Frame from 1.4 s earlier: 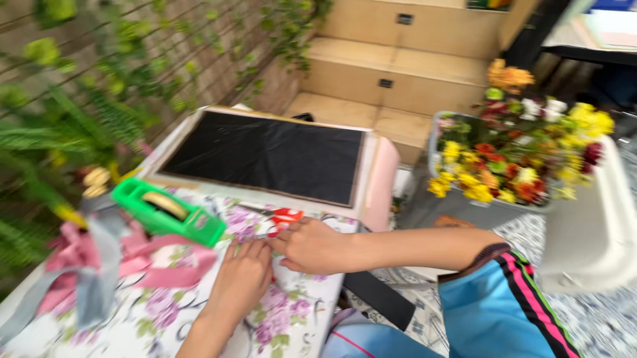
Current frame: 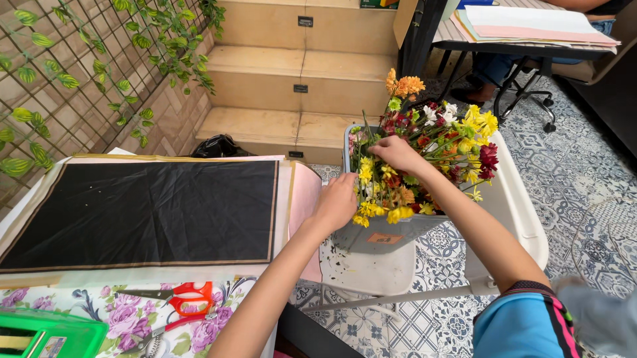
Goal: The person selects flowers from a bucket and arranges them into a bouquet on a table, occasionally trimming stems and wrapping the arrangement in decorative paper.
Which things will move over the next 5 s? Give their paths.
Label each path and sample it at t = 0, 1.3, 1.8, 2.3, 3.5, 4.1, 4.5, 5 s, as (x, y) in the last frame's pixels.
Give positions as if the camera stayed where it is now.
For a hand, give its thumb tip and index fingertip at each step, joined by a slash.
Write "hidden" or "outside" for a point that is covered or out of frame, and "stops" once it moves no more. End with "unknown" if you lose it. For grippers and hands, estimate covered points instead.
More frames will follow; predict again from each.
yellow flower sprig: (386, 194) (443, 173) (430, 168) (455, 210) (428, 232) (425, 239) (244, 210) outside
left hand: (350, 192)/(357, 177) (397, 157)/(388, 141) (376, 130)/(385, 136) (385, 184)/(385, 189) (365, 213)/(362, 194) (339, 247)/(329, 232) (218, 357)/(206, 357) outside
right hand: (370, 149)/(374, 161) (404, 152)/(395, 147) (394, 188)/(402, 141) (417, 206)/(413, 192) (401, 228)/(390, 216) (366, 250)/(365, 231) (211, 328)/(191, 330) outside

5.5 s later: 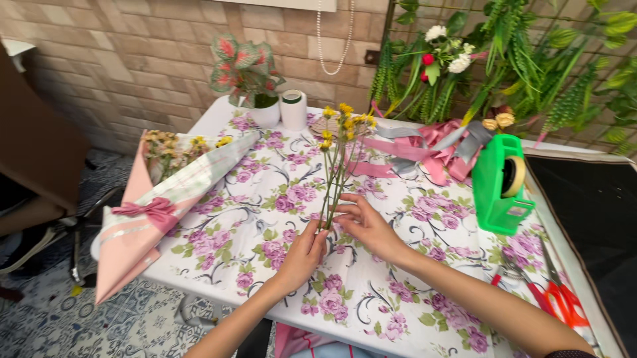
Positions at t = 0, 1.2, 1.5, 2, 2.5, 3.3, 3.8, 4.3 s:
yellow flower sprig: (338, 164) (275, 170) (266, 184) (260, 190) (260, 190) hidden hidden hidden
pink satin ribbon: (418, 154) (418, 154) (418, 154) (420, 157) (438, 151) (503, 159) hidden hidden
left hand: (324, 232)/(330, 232) (252, 233)/(248, 244) (247, 240)/(231, 236) (333, 197)/(327, 187) (425, 170)/(424, 154) (537, 256)/(547, 246) outside outside
right hand: (342, 223)/(340, 196) (281, 193)/(284, 187) (274, 209)/(278, 199) (332, 179)/(327, 165) (462, 140)/(458, 136) (583, 289)/(600, 276) outside outside

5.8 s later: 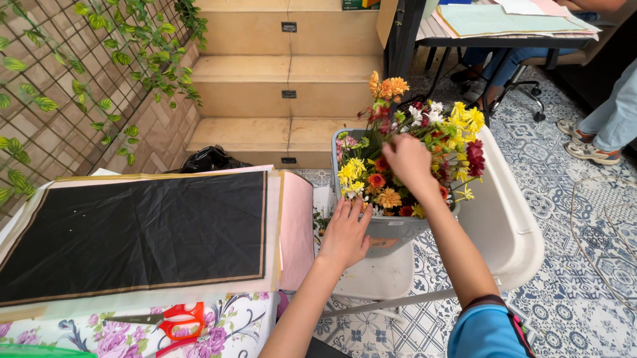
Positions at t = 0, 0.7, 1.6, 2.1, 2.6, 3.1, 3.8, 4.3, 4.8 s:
dark red flower sprig: (386, 129) (551, 153) (491, 233) (470, 261) (467, 267) (414, 192) outside outside outside
left hand: (369, 237)/(370, 206) (367, 224)/(358, 199) (364, 228)/(366, 225) (339, 228)/(340, 208) (343, 232)/(341, 207) (311, 269)/(304, 272) outside outside outside
right hand: (382, 150)/(390, 152) (525, 153)/(526, 153) (404, 246)/(407, 225) (407, 228)/(399, 225) (403, 233)/(395, 230) (335, 256)/(330, 247) outside outside outside

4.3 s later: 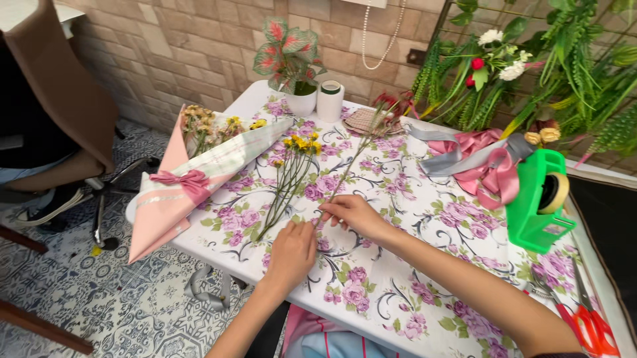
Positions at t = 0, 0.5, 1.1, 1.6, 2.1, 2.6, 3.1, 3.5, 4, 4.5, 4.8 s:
dark red flower sprig: (360, 149) (309, 172) (319, 166) stops
left hand: (315, 234)/(312, 237) (279, 235)/(275, 234) (329, 225)/(322, 216) (460, 272)/(462, 262) outside outside outside outside outside outside outside
right hand: (324, 205)/(321, 211) (285, 211)/(285, 218) (324, 217)/(320, 221) (515, 280)/(510, 273) outside outside outside outside outside unknown

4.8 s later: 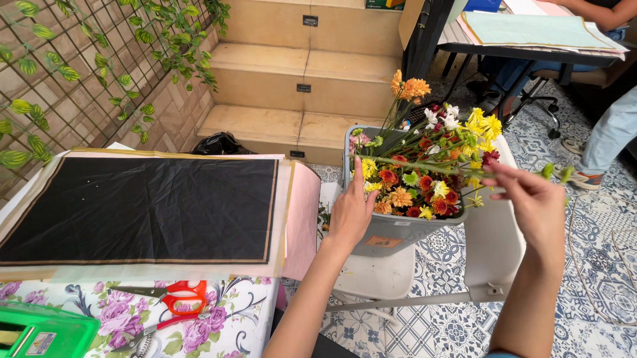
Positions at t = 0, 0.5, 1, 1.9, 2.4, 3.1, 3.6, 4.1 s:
green button flower sprig: (473, 172) (460, 210) (471, 218) (471, 236) (455, 240) outside outside hidden
left hand: (377, 192)/(357, 159) (359, 199)/(368, 193) (367, 192)/(365, 178) (361, 204)/(367, 195) (357, 233)/(355, 210) outside outside outside
right hand: (499, 176)/(492, 164) (463, 211)/(461, 201) (406, 198)/(399, 195) (411, 221)/(405, 219) (400, 228)/(393, 218) outside outside outside

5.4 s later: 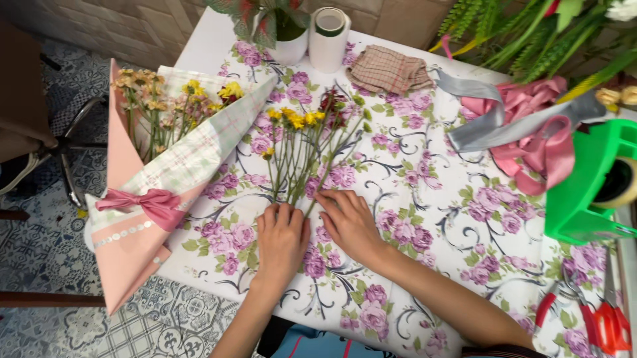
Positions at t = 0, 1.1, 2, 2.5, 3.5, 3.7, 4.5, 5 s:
left hand: (306, 221)/(298, 224) outside outside outside outside outside outside outside
right hand: (322, 213)/(315, 197) outside outside outside outside outside outside outside

